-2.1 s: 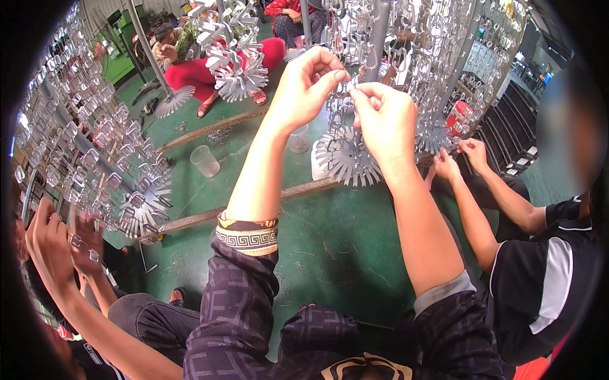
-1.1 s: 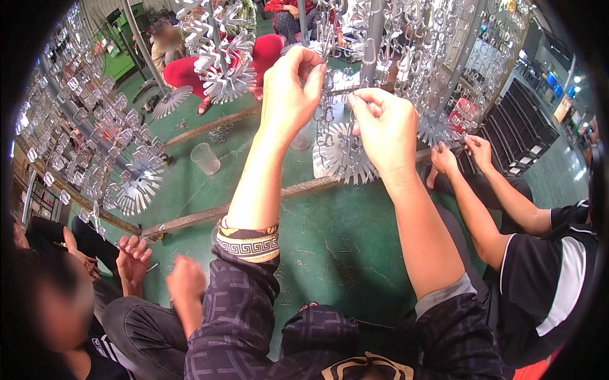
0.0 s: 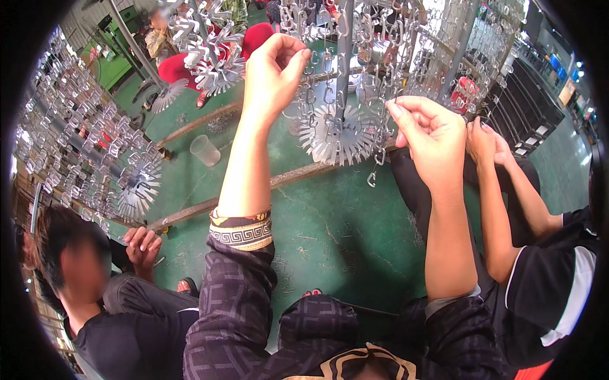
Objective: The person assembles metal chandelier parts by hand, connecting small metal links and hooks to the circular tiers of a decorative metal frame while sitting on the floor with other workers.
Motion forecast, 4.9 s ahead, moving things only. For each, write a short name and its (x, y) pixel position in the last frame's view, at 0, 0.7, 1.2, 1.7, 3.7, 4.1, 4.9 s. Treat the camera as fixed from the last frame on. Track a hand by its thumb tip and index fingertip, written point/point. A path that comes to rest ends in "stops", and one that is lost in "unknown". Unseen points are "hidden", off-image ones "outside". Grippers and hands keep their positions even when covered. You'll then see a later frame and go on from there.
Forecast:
chain of silver metal hooks: (380, 147) (401, 180) (331, 207) (302, 241) (308, 257) stops
left hand: (307, 53)/(301, 51) (351, 168)/(347, 158) (348, 224)/(344, 200) (321, 246)/(318, 236) (158, 219)/(155, 223) (154, 221)/(153, 222) (300, 262)/(296, 262)
right hand: (392, 107)/(388, 105) (402, 145)/(399, 141) (331, 199)/(327, 197) (305, 240)/(304, 239) (333, 265)/(340, 266) (332, 262)/(337, 263) (343, 246)/(347, 249)

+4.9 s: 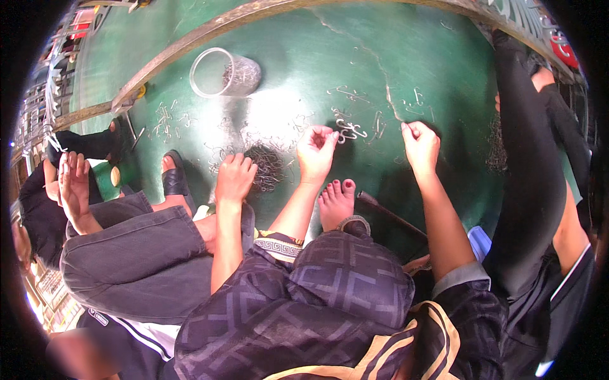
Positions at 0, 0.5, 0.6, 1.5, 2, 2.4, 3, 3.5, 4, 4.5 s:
left hand: (335, 134)/(330, 133) (346, 150)/(342, 147) (358, 161)/(355, 155) (379, 162)/(384, 158) (397, 178)/(397, 176) (370, 176)/(370, 173) (393, 171)/(393, 167) (394, 168)/(393, 165) (329, 185)/(329, 180) (310, 189)/(306, 174)
right hand: (404, 125)/(408, 131) (450, 127)/(448, 133) (455, 131)/(452, 137) (451, 137)/(449, 143) (449, 133)/(447, 139) (447, 131)/(445, 137) (445, 129)/(443, 135) (448, 124)/(447, 128) stops

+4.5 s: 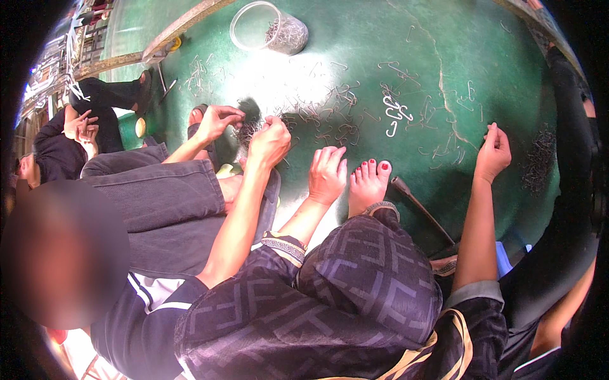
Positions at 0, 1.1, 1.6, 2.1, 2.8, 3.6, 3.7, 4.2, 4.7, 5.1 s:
left hand: (343, 162)/(342, 146) (319, 124)/(315, 118) (301, 129)/(296, 121) (269, 104)/(265, 108) (341, 104)/(338, 105) (398, 111)/(397, 111) (396, 110)/(396, 109) (393, 106)/(392, 107) (386, 97)/(386, 98) (370, 98)/(368, 98)
right hand: (493, 124)/(490, 127) (492, 124)/(489, 127) (494, 124)/(490, 127) (488, 122)/(486, 124) (406, 121)/(410, 117) (413, 113)/(409, 108) (415, 110)/(414, 102) (403, 117)/(404, 99) (399, 119)/(404, 105) (386, 139)/(397, 133)

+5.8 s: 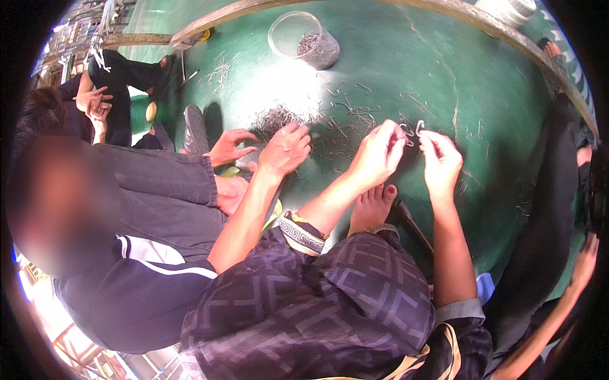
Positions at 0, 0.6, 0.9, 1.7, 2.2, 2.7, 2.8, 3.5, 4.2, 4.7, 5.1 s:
chain of silver metal hooks: (420, 127) (422, 120) (426, 114) (425, 115) (414, 111) (411, 114) (411, 114) (411, 124) (424, 117) stops
small silver metal hook: (417, 149) (417, 149) (417, 149) (417, 149) (417, 149) (417, 149) (417, 149) (401, 139) (429, 110) (427, 113) (426, 115)
left hand: (401, 140)/(398, 139) (415, 132)/(412, 128) (268, 81)/(265, 81) (268, 92)/(263, 94) (403, 112)/(402, 104) (409, 108)/(406, 105) (411, 107)/(409, 102) (400, 115)/(399, 111) (412, 126)/(412, 122) (416, 131)/(417, 128) (418, 131)/(418, 125)
right hand: (425, 138)/(424, 133) (427, 131)/(426, 125) (433, 125)/(433, 117) (432, 126)/(433, 118) (427, 123)/(425, 117) (425, 125)/(425, 119) (424, 125)/(424, 119) (406, 146)/(411, 142) (434, 110)/(435, 102) stops

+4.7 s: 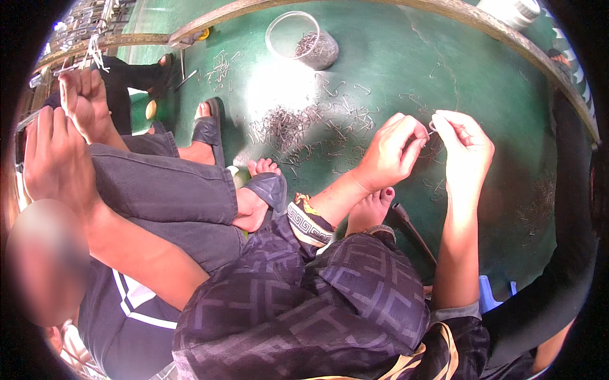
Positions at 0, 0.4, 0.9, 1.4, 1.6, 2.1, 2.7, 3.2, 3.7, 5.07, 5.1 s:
chain of silver metal hooks: (431, 129) (432, 129) (436, 122) (437, 113) (434, 128) (444, 117) (425, 126) (420, 122) (395, 112) (455, 130) (457, 131)
small silver metal hook: (406, 132) (406, 132) (406, 132) (406, 132) (406, 132) (406, 132) (406, 132) (406, 132) (405, 134) (480, 108) (483, 108)
left hand: (421, 141)/(422, 138) (423, 140)/(424, 135) (248, 129)/(247, 129) (239, 125)/(236, 127) (239, 119)/(236, 122) (287, 101)/(287, 100) (420, 125)/(418, 119) (397, 111)/(398, 106) (375, 104)/(375, 97) (435, 126)/(439, 122) (438, 129)/(441, 124)
right hand: (439, 120)/(440, 112) (438, 124)/(440, 117) (445, 118)/(448, 112) (447, 116)/(450, 109) (445, 119)/(448, 110) (444, 121)/(449, 108) (427, 131)/(439, 106) (443, 124)/(447, 117) (407, 143)/(413, 138) (474, 115)/(475, 107) (476, 114)/(478, 107)

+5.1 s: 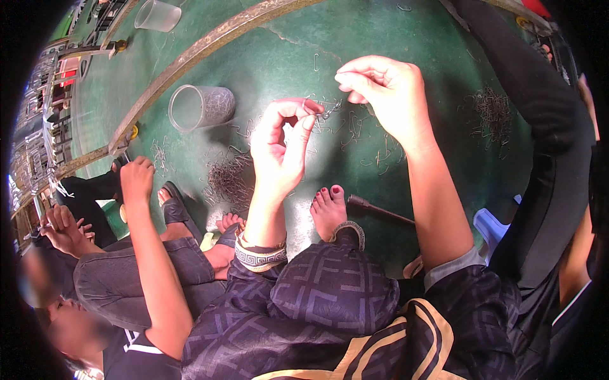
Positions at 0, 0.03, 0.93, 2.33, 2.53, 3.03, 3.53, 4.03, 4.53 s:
chain of silver metal hooks: (330, 108) (332, 108) (341, 114) (507, 97) (501, 99) (467, 96) (490, 101) hidden hidden
small silver metal hook: (338, 74) (339, 72) hidden (557, 79) (541, 73) (521, 21) hidden hidden hidden
left hand: (309, 118)/(308, 113) (313, 119)/(311, 114) (311, 107)/(310, 98) (408, 73)/(401, 71) (396, 68)/(391, 69) (451, 14)/outside unknown
right hand: (340, 83)/(340, 74) (341, 80)/(342, 73) (338, 74)/(345, 72) (525, 80)/(533, 70) (505, 69)/(514, 57) (464, 36)/(470, 13) unknown

